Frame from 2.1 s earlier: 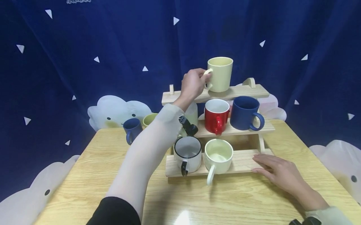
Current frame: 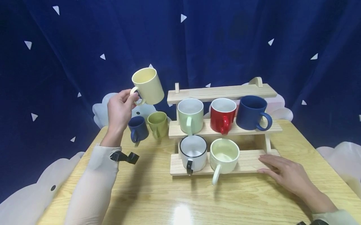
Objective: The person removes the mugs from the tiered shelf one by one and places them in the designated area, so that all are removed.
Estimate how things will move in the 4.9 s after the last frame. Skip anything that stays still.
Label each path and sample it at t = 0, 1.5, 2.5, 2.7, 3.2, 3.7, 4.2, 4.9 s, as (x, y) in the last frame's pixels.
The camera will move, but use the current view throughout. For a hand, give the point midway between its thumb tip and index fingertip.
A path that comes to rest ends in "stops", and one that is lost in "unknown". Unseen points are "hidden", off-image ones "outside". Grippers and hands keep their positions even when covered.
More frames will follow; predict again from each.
pale yellow mug: (148, 86) (146, 125) (131, 144) (123, 145) (112, 137) (107, 131) (113, 130) (117, 131)
left hand: (139, 93) (138, 132) (122, 152) (115, 152) (105, 145) (103, 138) (109, 137) (112, 137)

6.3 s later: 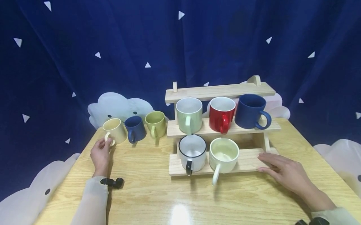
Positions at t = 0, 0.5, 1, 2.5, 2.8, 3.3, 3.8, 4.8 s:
left hand: (110, 138) (108, 132) (131, 122) (192, 127) (192, 127) (188, 127) (185, 126) (173, 120)

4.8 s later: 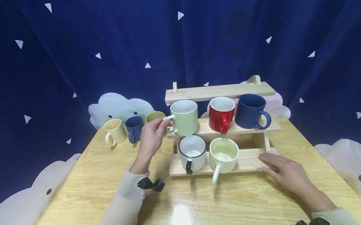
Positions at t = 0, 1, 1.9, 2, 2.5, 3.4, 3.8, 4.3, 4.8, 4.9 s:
pale green ribbed mug: (184, 117) (181, 118) (150, 119) (146, 121) (130, 133) (106, 149) (99, 152) stops
left hand: (172, 121) (167, 121) (138, 128) (135, 130) (120, 142) (99, 159) (93, 162) stops

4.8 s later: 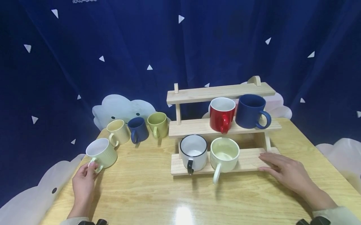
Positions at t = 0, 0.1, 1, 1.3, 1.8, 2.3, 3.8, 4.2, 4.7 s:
left hand: (96, 162) (96, 162) (110, 154) (132, 155) (161, 155) (176, 158) (200, 148) (212, 135) (224, 126)

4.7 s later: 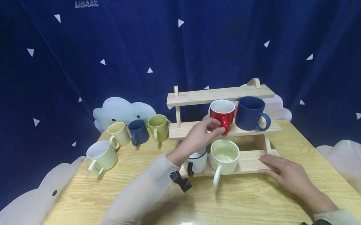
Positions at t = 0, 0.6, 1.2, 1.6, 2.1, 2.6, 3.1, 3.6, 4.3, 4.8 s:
red mug with white interior: (222, 116) (222, 117) (215, 118) (209, 117) (187, 110) (165, 115) (146, 126) (135, 140) (129, 151) (129, 154)
left hand: (224, 128) (223, 127) (209, 123) (200, 122) (179, 119) (156, 126) (138, 139) (129, 151) (125, 160) (125, 162)

